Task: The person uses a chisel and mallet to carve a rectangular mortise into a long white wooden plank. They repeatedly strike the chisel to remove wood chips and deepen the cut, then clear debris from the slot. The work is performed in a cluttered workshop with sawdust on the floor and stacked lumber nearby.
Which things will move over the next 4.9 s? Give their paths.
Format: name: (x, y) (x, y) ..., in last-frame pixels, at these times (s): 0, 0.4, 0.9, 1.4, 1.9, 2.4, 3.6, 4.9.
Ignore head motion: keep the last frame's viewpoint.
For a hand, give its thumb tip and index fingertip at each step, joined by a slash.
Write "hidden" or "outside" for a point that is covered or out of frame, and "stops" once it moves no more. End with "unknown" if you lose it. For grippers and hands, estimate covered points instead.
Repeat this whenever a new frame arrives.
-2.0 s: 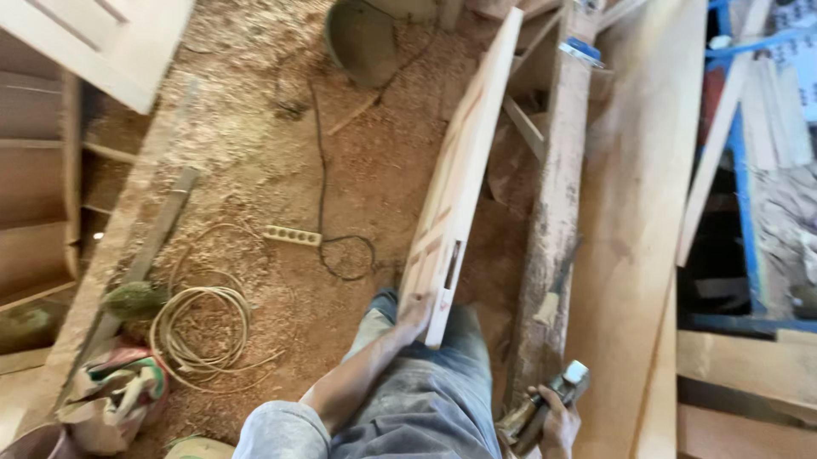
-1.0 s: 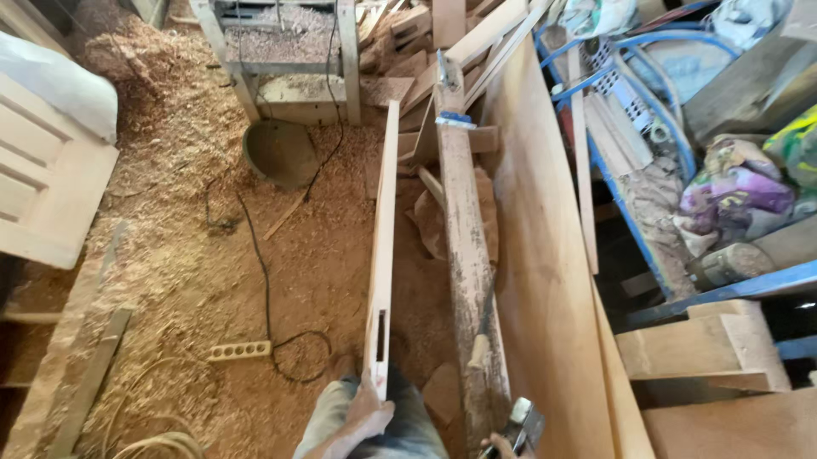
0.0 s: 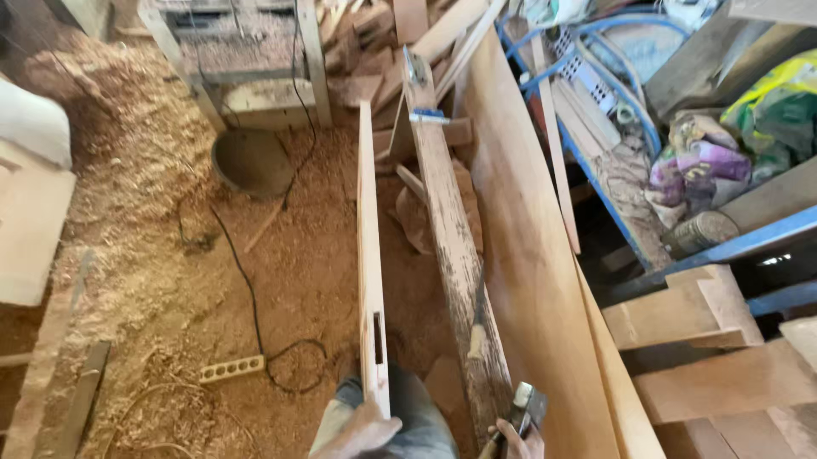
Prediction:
steel hatchet used as mallet: (525, 413) (527, 422) (478, 339) (481, 415) (495, 438) (494, 447) outside (495, 453)
wide chisel with dark blade: (504, 431) (509, 434) (436, 369) (172, 295) (299, 244) (338, 280) (449, 233) (437, 234)
left hand: (392, 427)/(369, 389) (441, 442)/(453, 424) (436, 355)/(436, 350) (128, 268)/(157, 288) (260, 225)/(275, 240) (345, 261)/(341, 274) (449, 250)/(457, 246) (452, 293)/(478, 269)
right hand: (500, 417)/(507, 412) (495, 429)/(513, 409) (461, 344)/(459, 334) (450, 415)/(463, 408) (456, 433)/(464, 446) (463, 447)/outside outside (470, 453)/(478, 458)

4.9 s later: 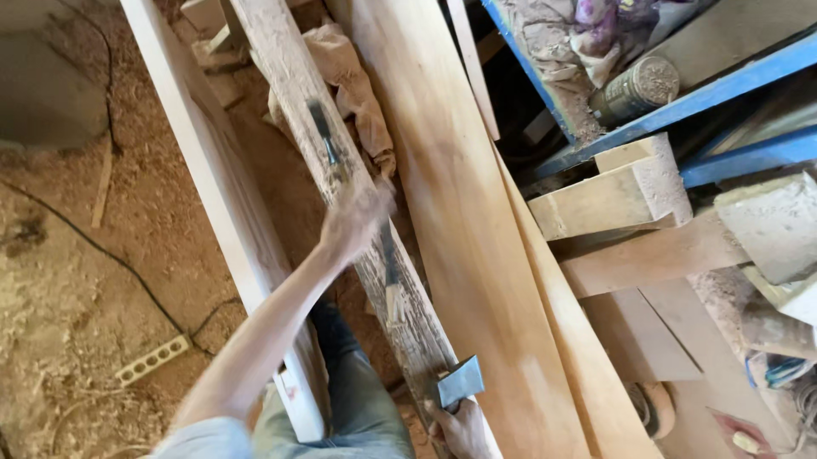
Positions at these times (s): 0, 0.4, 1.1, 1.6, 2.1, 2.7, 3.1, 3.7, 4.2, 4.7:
steel hatchet used as mallet: (456, 393) (459, 400) (436, 405) (434, 405) (433, 403) (432, 403) (345, 373) (280, 309) (336, 340) (293, 298)
narrow chisel with pale handle: (391, 278) (390, 283) (123, 294) (111, 298) (104, 301) (123, 291) (176, 264) (119, 308) (124, 300) (193, 254)
left hand: (366, 239)/(390, 197) (393, 302)/(411, 300) (120, 271)/(129, 271) (104, 275)/(116, 288) (98, 273)/(109, 290) (141, 260)/(141, 275) (213, 249)/(204, 272) (121, 277)/(120, 297) (124, 275)/(126, 292) (227, 248)/(215, 262)
right hand: (431, 407)/(441, 400) (428, 409)/(436, 432) (408, 409)/(415, 421) (406, 411)/(413, 417) (405, 410)/(412, 418) (403, 410)/(413, 420) (293, 380)/(326, 338) (265, 333)/(274, 303) (313, 371)/(327, 364) (274, 338)/(288, 334)

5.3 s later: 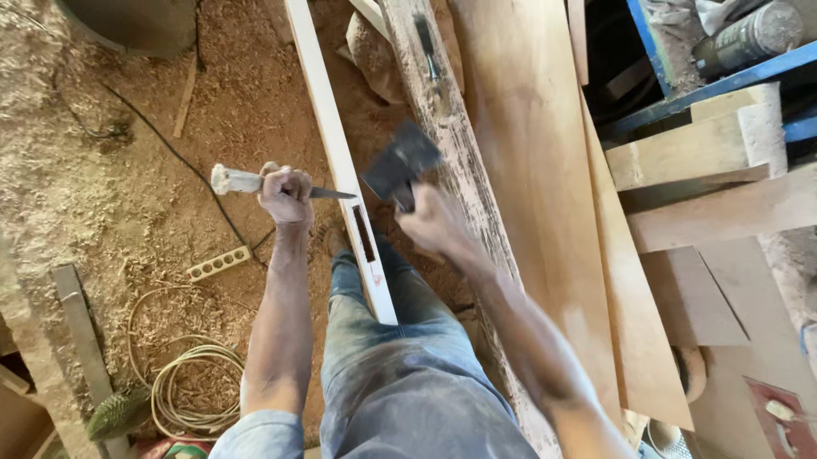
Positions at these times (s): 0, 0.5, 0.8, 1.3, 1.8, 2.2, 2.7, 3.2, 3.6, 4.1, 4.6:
steel hatchet used as mallet: (403, 172) (428, 132) (379, 129) (467, 301) (456, 304) (458, 303) (457, 295) (484, 259) (444, 262) (460, 263) (456, 257)
narrow chisel with pale handle: (283, 186) (337, 151) (315, 159) (237, 252) (291, 258) (287, 255) (310, 242) (362, 237) (308, 263) (307, 250) (305, 247)
left hand: (287, 165)/(284, 180) (362, 151)/(356, 153) (321, 148)/(321, 143) (244, 226)/(239, 227) (270, 233)/(289, 253) (272, 231)/(285, 250) (322, 215)/(322, 238) (389, 229)/(384, 242) (316, 237)/(311, 255) (314, 229)/(310, 250) (316, 224)/(309, 245)
right hand: (406, 214)/(408, 212) (402, 172)/(406, 175) (401, 177)/(401, 158) (452, 328)/(461, 317) (446, 336)/(456, 327) (445, 334)/(456, 327) (443, 326)/(452, 317) (413, 257)/(429, 248) (436, 302)/(443, 282) (438, 301)/(449, 289) (437, 296)/(454, 296)

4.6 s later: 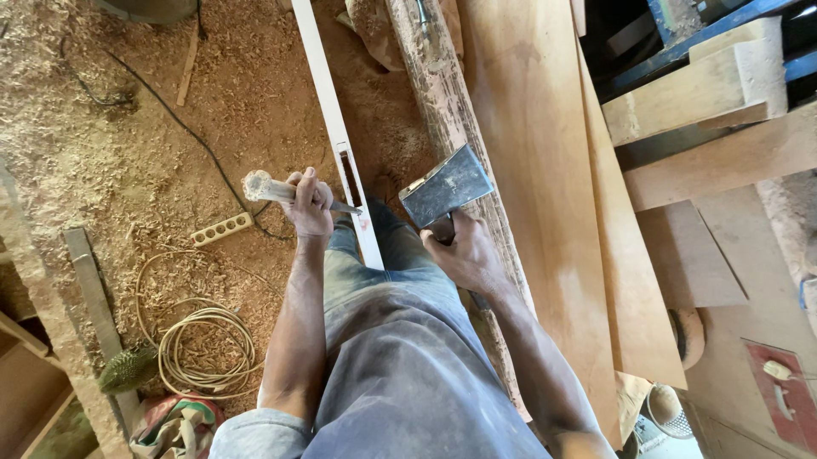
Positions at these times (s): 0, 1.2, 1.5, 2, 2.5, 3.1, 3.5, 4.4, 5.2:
steel hatchet used as mallet: (446, 196) (425, 173) (417, 177) (419, 179) (421, 190) (494, 243) (518, 262) (534, 267) (536, 266)
narrow chisel with pale handle: (300, 196) (305, 192) (306, 191) (306, 189) (342, 194) (349, 135) (460, 132) (439, 41) (441, 60)
left hand: (311, 174)/(304, 195) (322, 174)/(310, 193) (324, 172)/(312, 192) (325, 171)/(313, 188) (375, 179)/(370, 182) (359, 118)/(359, 122) (470, 138)/(477, 124) (468, 53)/(464, 72) (460, 53)/(418, 38)
right hand: (427, 234)/(444, 237) (421, 215)/(434, 206) (412, 221)/(425, 215) (416, 224)/(427, 216) (398, 201)/(403, 176) (470, 263)/(486, 249) (493, 268)/(500, 270) (506, 275)/(511, 282) (509, 273)/(512, 281)

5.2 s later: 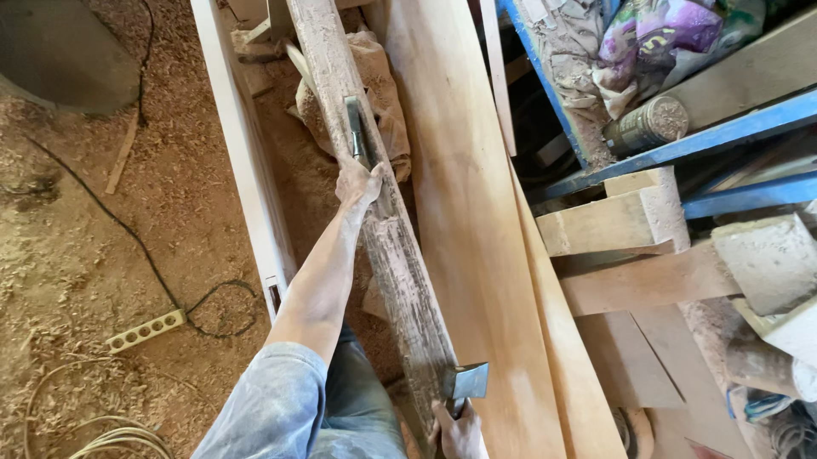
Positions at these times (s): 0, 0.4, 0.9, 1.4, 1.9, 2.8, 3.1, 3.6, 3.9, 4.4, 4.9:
steel hatchet used as mallet: (463, 390) (469, 384) (471, 380) (453, 399) (359, 389) (342, 395) (346, 393) (342, 394) stops
wide chisel with dark blade: (356, 148) (345, 171) (35, 335) (84, 394) (115, 361) (132, 307) (130, 304) (130, 300) (125, 274) (129, 296) (131, 294)
left hand: (383, 166)/(340, 150) (356, 184)/(358, 165) (79, 341)/(60, 353) (35, 382)/(47, 371) (104, 347)/(108, 346) (118, 287)/(125, 304) (115, 286)/(120, 303) (115, 277)/(122, 297) (127, 271)/(106, 258) (122, 274)/(126, 294) (122, 272)/(126, 292)
right hand: (435, 401)/(440, 406) (439, 398)/(445, 411) (441, 392)/(446, 403) (422, 410)/(430, 412) (337, 425)/(357, 404) (315, 432)/(337, 416) (317, 428)/(338, 423) stops

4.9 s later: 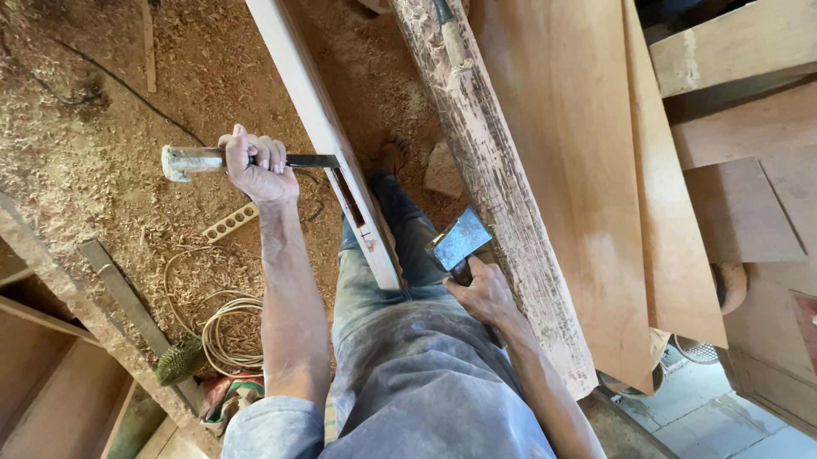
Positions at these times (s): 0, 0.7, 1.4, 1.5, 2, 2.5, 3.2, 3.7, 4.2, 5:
steel hatchet used as mallet: (460, 249) (410, 141) (314, 136) (315, 136) (335, 133) (337, 149) (353, 127) (366, 146) (345, 162) (329, 164)
wide chisel with dark blade: (251, 161) (287, 141) (298, 156) (297, 154) (293, 144) (282, 166) (268, 145) (257, 129) (229, 137) hidden
left hand: (240, 135)/(248, 157) (319, 120)/(312, 126) (336, 126)/(324, 120) (335, 124)/(323, 117) (335, 130)/(329, 120) (310, 125)/(311, 113) (318, 129)/(321, 127) (287, 118)/(301, 116) (322, 143)/(327, 138) (344, 148)/(336, 141)
right hand: (447, 281)/(462, 276) (398, 181)/(410, 152) (319, 151)/(342, 119) (326, 132)/(350, 120) (360, 127)/(351, 109) (367, 171)/(358, 126) (360, 172)/(371, 147) (382, 178)/(389, 168) (343, 183)/(375, 179) (356, 159)/(359, 142)

